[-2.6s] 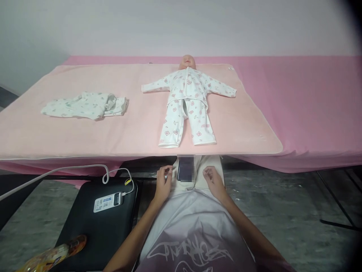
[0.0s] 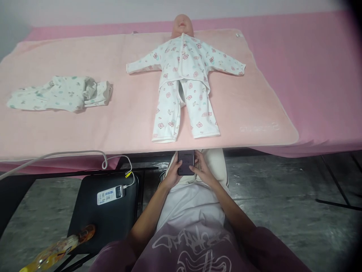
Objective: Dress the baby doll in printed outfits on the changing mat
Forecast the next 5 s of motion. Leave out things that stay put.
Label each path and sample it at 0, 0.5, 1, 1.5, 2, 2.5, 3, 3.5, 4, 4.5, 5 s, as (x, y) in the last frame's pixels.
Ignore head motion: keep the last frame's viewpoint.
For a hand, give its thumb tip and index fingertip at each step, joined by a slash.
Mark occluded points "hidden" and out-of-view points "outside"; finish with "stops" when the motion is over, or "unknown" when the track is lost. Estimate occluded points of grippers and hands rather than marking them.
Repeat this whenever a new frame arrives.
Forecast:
left hand: (182, 160)/(181, 149) (187, 167)/(182, 149) (182, 160)/(181, 149) (186, 168)/(182, 148) (183, 163)/(183, 149) (185, 163)/(181, 149) (183, 164)/(183, 149) (182, 160)/(181, 149) (187, 166)/(181, 149) stops

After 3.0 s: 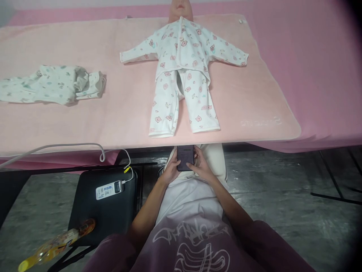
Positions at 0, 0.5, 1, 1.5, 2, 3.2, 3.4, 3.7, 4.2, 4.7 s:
left hand: (181, 159)/(181, 144) (180, 156)/(180, 144) (185, 161)/(180, 144) (184, 159)/(179, 144) (184, 160)/(180, 144) (177, 152)/(183, 145) (178, 152)/(181, 145) (178, 149)/(180, 146) stops
right hand: (186, 163)/(192, 144) (190, 159)/(192, 144) (190, 160)/(192, 143) (188, 158)/(192, 144) (189, 161)/(192, 144) (193, 155)/(191, 145) (193, 154)/(191, 146) (193, 151)/(192, 147) stops

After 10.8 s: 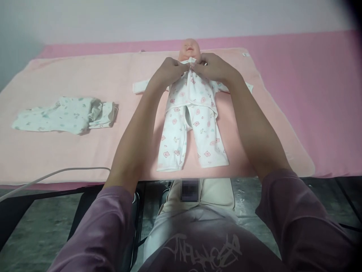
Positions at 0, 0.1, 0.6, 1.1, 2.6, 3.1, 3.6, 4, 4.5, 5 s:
left hand: (189, 68)/(177, 74) (191, 69)/(175, 71) (191, 63)/(180, 70) (191, 63)/(181, 67) (192, 96)/(184, 77) unknown

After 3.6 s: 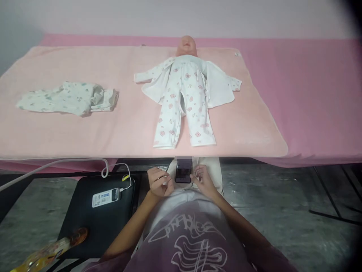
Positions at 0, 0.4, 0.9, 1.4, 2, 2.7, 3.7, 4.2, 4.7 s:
baby doll: (187, 53) (187, 53) (187, 53) (187, 53) (187, 53) (187, 53) (187, 65) (200, 61) (187, 69)
pink floral baby top: (188, 79) (188, 79) (188, 79) (188, 79) (188, 79) (186, 79) (185, 80) (181, 85) (187, 80)
left hand: (172, 176)/(168, 175) (181, 185)/(174, 169) (188, 185)/(176, 164) (187, 184)/(178, 164) (161, 151)/(161, 146) (168, 70)/(163, 64) (154, 64)/(154, 69) (154, 70)/(151, 72) (144, 30)/(144, 37)
right hand: (191, 177)/(195, 172) (186, 178)/(193, 169) (190, 162)/(195, 158) (193, 158)/(195, 158) (220, 160)/(217, 162) (166, 63)/(169, 64) (156, 72)/(162, 62) (181, 51)/(185, 43) (187, 53)/(185, 48)

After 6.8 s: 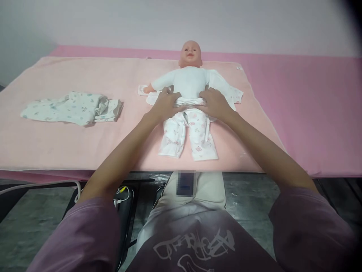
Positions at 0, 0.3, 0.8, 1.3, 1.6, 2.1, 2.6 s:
pink floral baby pants: (189, 125) (190, 131) (188, 142) (186, 153) (185, 163) (190, 217) hidden
left hand: (191, 112)/(181, 104) (185, 122)/(176, 113) (181, 144)/(173, 122) (177, 157)/(171, 132) (178, 157)/(170, 146) (181, 205)/(168, 180) unknown
right hand: (189, 109)/(199, 103) (191, 125)/(202, 111) (193, 142)/(201, 122) (200, 157)/(204, 138) (197, 158)/(205, 155) (203, 200)/(219, 188) unknown

